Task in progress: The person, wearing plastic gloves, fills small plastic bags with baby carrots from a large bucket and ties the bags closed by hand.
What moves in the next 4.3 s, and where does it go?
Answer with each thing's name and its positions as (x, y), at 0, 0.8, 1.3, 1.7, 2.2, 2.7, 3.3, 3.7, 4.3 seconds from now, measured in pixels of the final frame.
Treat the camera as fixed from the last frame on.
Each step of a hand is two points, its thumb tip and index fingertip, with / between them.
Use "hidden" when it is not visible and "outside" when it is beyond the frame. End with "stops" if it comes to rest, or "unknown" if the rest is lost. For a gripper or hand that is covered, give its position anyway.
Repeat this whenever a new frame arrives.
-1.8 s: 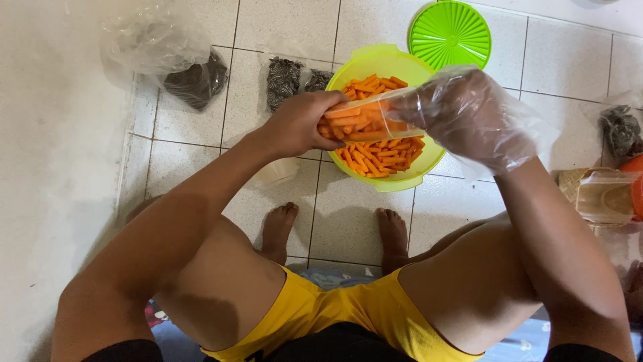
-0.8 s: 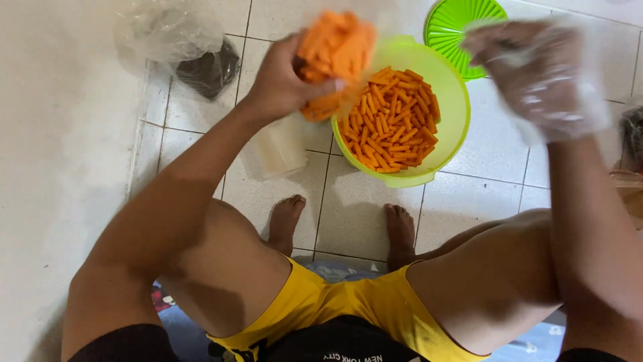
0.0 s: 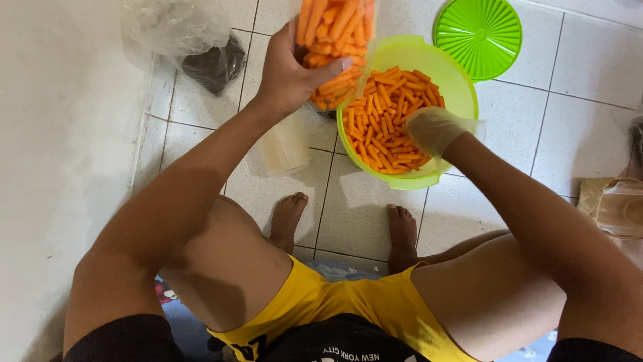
clear plastic bag of orange sticks: (336, 45) (373, 80) (380, 84) (390, 98) (394, 104) (395, 105) (373, 67) (355, 44) (352, 53)
orange stick: hidden (476, 27) (457, 38) (441, 83) (427, 105) hidden hidden hidden hidden
left hand: (345, 64)/(332, 24) (367, 115)/(364, 72) (369, 123)/(367, 78) (369, 136)/(378, 85) (370, 138)/(382, 96) (371, 140)/(382, 97) (367, 100)/(362, 63) (357, 70)/(348, 29) (352, 82)/(342, 47)
right hand: (418, 132)/(425, 136) (488, 32)/(498, 21) (474, 41)/(479, 27) (461, 84)/(465, 76) (474, 109)/(480, 98) (442, 106)/(445, 110) (513, 38)/(529, 17) (414, 93)/(416, 94) (388, 79)/(402, 84)

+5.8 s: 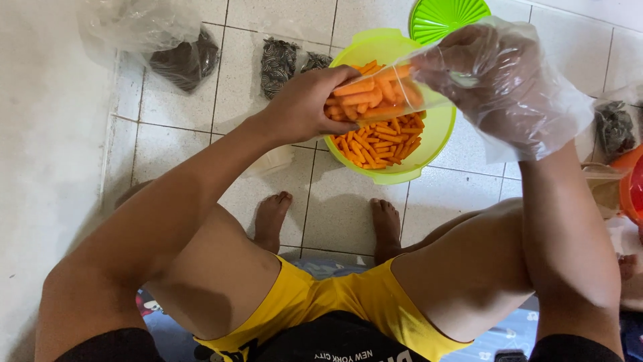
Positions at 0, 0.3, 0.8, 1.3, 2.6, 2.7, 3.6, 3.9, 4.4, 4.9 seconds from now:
clear plastic bag of orange sticks: (372, 96) (369, 98) (370, 95) (332, 46) (334, 25) (336, 26) (367, 81) (371, 91) stops
orange stick: (396, 73) (404, 99) (407, 93) hidden hidden hidden hidden hidden hidden hidden
orange stick: hidden hidden hidden hidden hidden hidden (441, 35) (409, 60) (400, 89) hidden
left hand: (352, 131)/(356, 79) (347, 135)/(355, 84) (351, 131)/(356, 78) (334, 73)/(324, 36) (336, 65)/(320, 20) (336, 66)/(319, 21) (349, 122)/(349, 69) (347, 131)/(353, 76) (348, 138)/(357, 86) (346, 136)/(353, 85)
right hand: (416, 74)/(417, 57) (398, 83)/(406, 73) (412, 82)/(426, 79) (460, 43)/(452, 49) (376, 116)/(382, 123) (376, 112)/(385, 120) (461, 27)/(462, 26) (429, 63)/(432, 53) (410, 78)/(406, 73) (412, 85)/(417, 88)

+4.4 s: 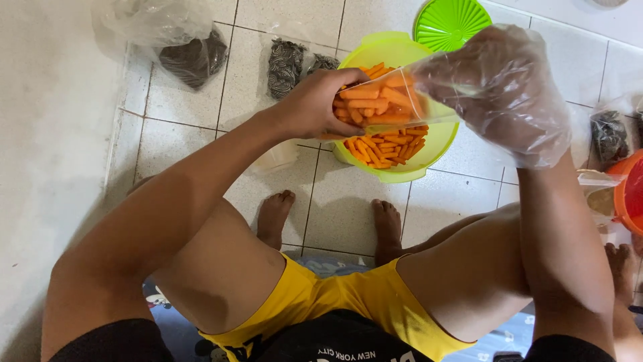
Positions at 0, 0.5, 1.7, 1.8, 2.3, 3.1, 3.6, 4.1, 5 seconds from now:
clear plastic bag of orange sticks: (382, 99) (381, 97) (357, 47) (372, 68) (379, 91) (375, 106) (388, 96) (389, 86) (379, 89)
left hand: (356, 139)/(367, 88) (355, 137)/(364, 87) (356, 82)/(344, 34) (368, 99)/(358, 52) (377, 118)/(373, 74) (372, 72)/(371, 64) (357, 70)/(357, 70) (351, 66)/(363, 70) (361, 69)/(369, 73)
right hand: (422, 80)/(419, 75) (424, 87)/(429, 90) (394, 100)/(403, 70) (408, 75)/(418, 50) (411, 51)/(418, 50) (398, 82)/(403, 77) (414, 66)/(419, 60) (425, 73)/(445, 42) (394, 73)/(392, 75)

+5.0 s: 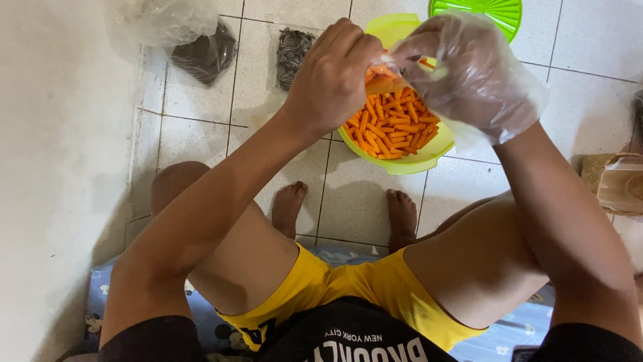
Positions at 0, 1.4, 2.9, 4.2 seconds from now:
left hand: (365, 53)/(372, 57) (387, 68)/(383, 54) (398, 70)/(375, 53) (397, 70)/(375, 48)
right hand: (399, 55)/(397, 58) (403, 57)/(400, 52) (403, 60)/(402, 60) (410, 50)/(417, 47)

